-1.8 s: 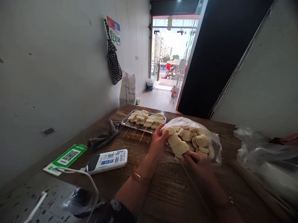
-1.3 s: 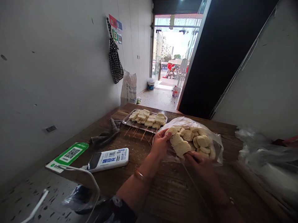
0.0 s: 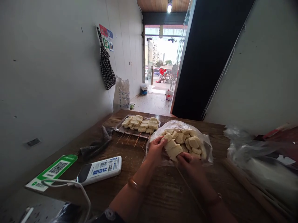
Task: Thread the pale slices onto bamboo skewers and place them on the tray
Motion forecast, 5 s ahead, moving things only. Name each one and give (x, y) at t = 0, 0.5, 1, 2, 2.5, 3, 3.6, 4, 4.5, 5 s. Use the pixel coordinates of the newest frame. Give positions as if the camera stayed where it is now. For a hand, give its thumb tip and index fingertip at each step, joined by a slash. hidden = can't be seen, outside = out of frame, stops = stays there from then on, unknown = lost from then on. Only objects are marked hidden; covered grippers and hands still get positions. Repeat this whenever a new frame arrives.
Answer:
bamboo skewer loaded with pale slices: (172, 147) (172, 145) (167, 143) (170, 134) (146, 123) stops
thin bamboo skewer: hidden hidden hidden hidden hidden hidden hidden (179, 163) (181, 150) (186, 150)
left hand: (169, 139)/(168, 137) (161, 132)/(169, 132) (162, 135)/(164, 133) (153, 134)/(160, 134) unknown
right hand: (177, 156)/(177, 161) (178, 156)/(177, 160) (177, 158)/(174, 156) (175, 149)/(174, 149) (143, 123)/(144, 124) (156, 131)/(156, 136) (180, 171)/(181, 170) (178, 164)/(179, 169) (182, 153)/(177, 150) (186, 150)/(183, 150)

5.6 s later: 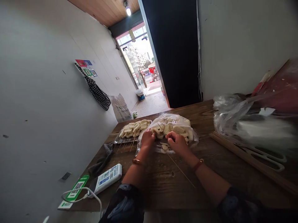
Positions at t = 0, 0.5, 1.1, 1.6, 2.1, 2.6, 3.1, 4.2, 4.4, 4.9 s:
thin bamboo skewer: (169, 139) (168, 136) (166, 140) (166, 140) (165, 141) (161, 142) (157, 146) (158, 146) stops
large pale slice: (154, 133) (150, 133) (158, 143) (158, 143) (156, 140) (146, 139) (145, 138) (148, 138) stops
left hand: (155, 133)/(154, 130) (151, 136)/(148, 133) (157, 141)/(158, 135) (157, 142)/(159, 138) (152, 139)/(157, 139) (144, 137)/(146, 134) (145, 136)/(146, 134) (148, 137)/(149, 133) stops
right hand: (170, 139)/(167, 140) (170, 139)/(165, 137) (164, 139)/(162, 136) (159, 142)/(161, 142) (161, 142)/(163, 141) (162, 147)/(159, 141) (161, 151)/(157, 146) stops

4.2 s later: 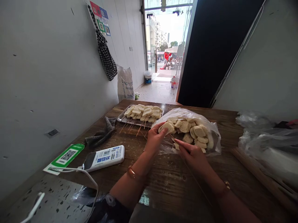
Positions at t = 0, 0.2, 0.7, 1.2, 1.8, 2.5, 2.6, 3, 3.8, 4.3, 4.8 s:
thin bamboo skewer: (175, 141) (175, 140) (175, 139) (179, 141) (181, 142) (180, 142) (181, 142) (181, 141) (179, 143) (186, 141) (195, 135)
large pale slice: (166, 128) (168, 129) (169, 130) (171, 131) (173, 133) (172, 133) (173, 133) (173, 134) (171, 133) (180, 134) (191, 127)
left hand: (169, 128)/(167, 123) (170, 129)/(168, 124) (169, 129)/(168, 124) (169, 130)/(171, 126) (174, 132)/(177, 129) (171, 132)/(175, 128) (171, 132)/(176, 129) (173, 133)/(178, 132) (170, 129)/(173, 128) (170, 128)/(172, 126) (163, 128)/(165, 125)
right hand: (179, 147)/(173, 139) (179, 146)/(174, 139) (180, 146)/(175, 139) (182, 146)/(178, 142) (183, 146)/(180, 142) (183, 145)/(179, 142) (183, 145)/(180, 142) (183, 144)/(179, 142) (181, 144)/(177, 143) (185, 140)/(183, 144) (194, 135)/(191, 138)

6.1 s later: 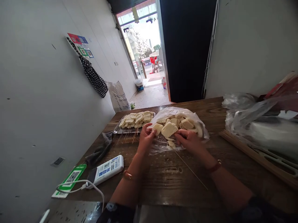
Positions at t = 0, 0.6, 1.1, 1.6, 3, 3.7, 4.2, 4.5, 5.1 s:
thin bamboo skewer: (176, 134) (171, 143) (171, 142) (172, 142) (172, 143) (176, 142) (175, 143) (173, 144) (170, 142)
large pale slice: (169, 129) (166, 140) (166, 139) (167, 139) (167, 140) (172, 139) (171, 139) (168, 140) (164, 139)
oval pale slice: (157, 129) (151, 130) (152, 130) (153, 131) (155, 134) (156, 136) (157, 136) (157, 135) (157, 133)
left hand: (157, 130)/(153, 126) (149, 129)/(149, 127) (151, 130)/(151, 128) (153, 131)/(153, 127) (153, 133)/(160, 130) (156, 135)/(164, 133) (156, 135)/(165, 135) (156, 134)/(164, 135) (156, 132)/(162, 132)
right hand: (175, 134)/(174, 140) (171, 143)/(171, 147) (171, 143)/(171, 147) (171, 142)/(171, 146) (171, 144)/(173, 148) (173, 143)/(178, 147) (172, 143)/(179, 149) (169, 144)/(174, 149) (169, 141)/(168, 145)

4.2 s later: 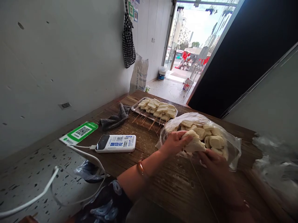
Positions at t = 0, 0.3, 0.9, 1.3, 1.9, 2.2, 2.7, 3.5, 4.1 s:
thin bamboo skewer: (199, 152) (197, 153) (195, 149) (216, 144) (231, 143) (238, 143) (234, 141) (237, 143) (231, 144)
large pale slice: (195, 146) (194, 146) (190, 142) (213, 135) (230, 136) (237, 135) (234, 134) (238, 135) (228, 137)
oval pale slice: (190, 137) (191, 137) (189, 134) (210, 126) (231, 122) (240, 122) (235, 122) (239, 123) (226, 125)
left hand: (195, 137)/(197, 140) (194, 136)/(196, 140) (192, 133)/(193, 134) (184, 126)/(181, 124) (190, 139)/(190, 138) (205, 140)/(204, 136) (217, 140)/(215, 137) (192, 136)/(187, 129) (191, 137)/(188, 129)
right hand: (198, 152)/(200, 160) (196, 151)/(195, 158) (196, 148)/(190, 151) (217, 144)/(210, 144) (234, 143)/(225, 142) (240, 143)/(230, 141) (237, 143)/(227, 140) (239, 144)/(233, 145) (231, 145)/(225, 146)

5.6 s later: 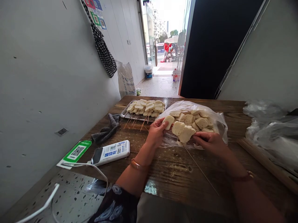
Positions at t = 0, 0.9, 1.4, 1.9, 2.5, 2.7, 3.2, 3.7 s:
left hand: (170, 122)/(169, 119) (171, 124)/(170, 121) (166, 120)/(167, 121) (168, 121)/(168, 120) (171, 123)/(171, 121) (172, 124)/(172, 122) (173, 126)/(174, 124) (171, 124)/(173, 122)

